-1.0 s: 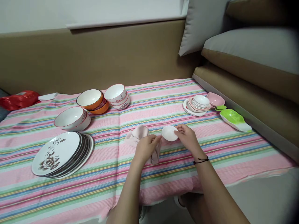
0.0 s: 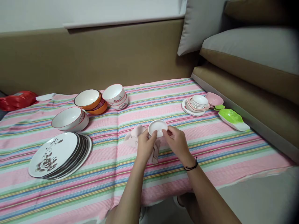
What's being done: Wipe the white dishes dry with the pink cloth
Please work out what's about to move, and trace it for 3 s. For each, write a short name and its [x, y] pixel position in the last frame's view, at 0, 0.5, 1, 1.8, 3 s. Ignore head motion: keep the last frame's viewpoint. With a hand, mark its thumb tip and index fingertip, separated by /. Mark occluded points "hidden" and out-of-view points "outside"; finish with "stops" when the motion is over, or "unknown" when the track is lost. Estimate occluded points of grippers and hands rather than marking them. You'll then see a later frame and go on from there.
small white dish: [158, 128] [162, 131] [162, 132] [157, 127] [199, 98]
left hand: [157, 131]/[155, 137] [157, 133]/[154, 140] [158, 131]/[156, 140] [154, 128]/[153, 136] [155, 139]/[157, 139]
right hand: [164, 130]/[170, 138] [163, 129]/[165, 126] [162, 130]/[165, 124] [161, 129]/[162, 139] [203, 100]/[203, 103]

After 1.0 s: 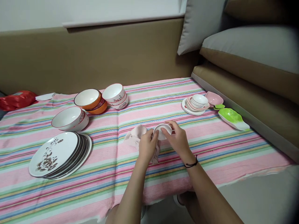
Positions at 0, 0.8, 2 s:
small white dish: [163, 131] [157, 127] [200, 98]
left hand: [158, 131]/[156, 139] [154, 128]/[153, 135] [155, 139]/[157, 138]
right hand: [163, 129]/[165, 124] [161, 128]/[162, 139] [204, 99]/[203, 103]

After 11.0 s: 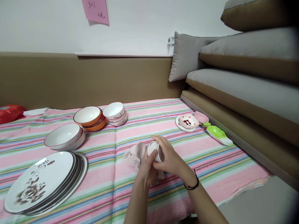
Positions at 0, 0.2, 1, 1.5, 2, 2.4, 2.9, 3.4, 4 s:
stack of small white dishes: [155, 152] [157, 152] [161, 150] [156, 155] [157, 150] [160, 148] [162, 148] stops
left hand: [158, 148]/[157, 142] [157, 146]/[160, 145] [155, 144]/[159, 146] [144, 142]/[153, 144] [142, 142]/[159, 143] [158, 144]/[157, 143] [159, 145]/[158, 142] [159, 146]/[157, 142] [160, 148]/[157, 143]
right hand: [156, 162]/[151, 137] [157, 161]/[155, 135] [159, 152]/[156, 140] [158, 156]/[152, 143] [156, 152]/[155, 139] [158, 145]/[157, 139] [163, 143]/[163, 143] [164, 143]/[162, 141] [167, 140]/[165, 135]

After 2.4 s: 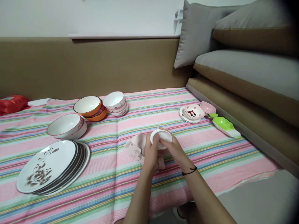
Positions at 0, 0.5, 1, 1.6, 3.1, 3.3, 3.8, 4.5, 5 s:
left hand: [158, 135]/[158, 134] [159, 136]/[159, 133] [159, 137]/[158, 133] [161, 140]/[157, 134] [157, 139]/[157, 133] [157, 140]/[157, 133] [156, 137]/[156, 131] [152, 136]/[152, 134] [152, 138]/[154, 132]
right hand: [159, 137]/[158, 130] [163, 134]/[164, 134] [164, 135]/[163, 132] [168, 132]/[166, 126] [165, 132]/[167, 130] [164, 132]/[166, 131] [163, 133]/[162, 128] [159, 135]/[159, 126] [164, 131]/[166, 124]

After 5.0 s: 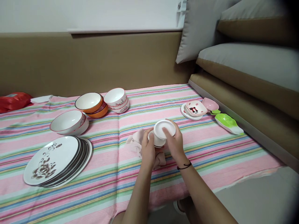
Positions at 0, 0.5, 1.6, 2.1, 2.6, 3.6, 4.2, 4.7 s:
stack of small white dishes: [163, 133] [171, 128] [164, 134] [166, 133] [166, 132] [164, 134] stops
left hand: [153, 134]/[155, 129] [151, 135]/[149, 130] [163, 138]/[160, 129] [164, 137]/[163, 128] [163, 136]/[157, 122] [168, 140]/[162, 130] [168, 139]/[161, 129] [165, 136]/[162, 131]
right hand: [165, 127]/[167, 120] [171, 125]/[170, 123] [166, 128]/[168, 121] [166, 128]/[167, 123] [166, 127]/[168, 121] [163, 129]/[162, 126] [164, 128]/[163, 125] [164, 128]/[163, 122]

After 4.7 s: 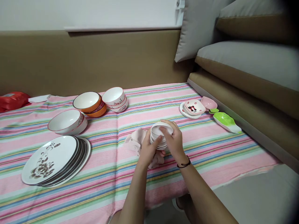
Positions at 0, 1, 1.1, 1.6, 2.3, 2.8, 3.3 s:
left hand: [162, 135]/[160, 131] [160, 134]/[157, 129] [160, 134]/[157, 130] [159, 134]/[156, 132] [159, 137]/[157, 128] [159, 135]/[158, 127] [151, 130]/[153, 126]
right hand: [162, 127]/[161, 122] [166, 126]/[163, 127] [166, 127]/[164, 127] [166, 126]/[164, 125] [163, 128]/[165, 121] [159, 130]/[160, 122] [161, 128]/[159, 119]

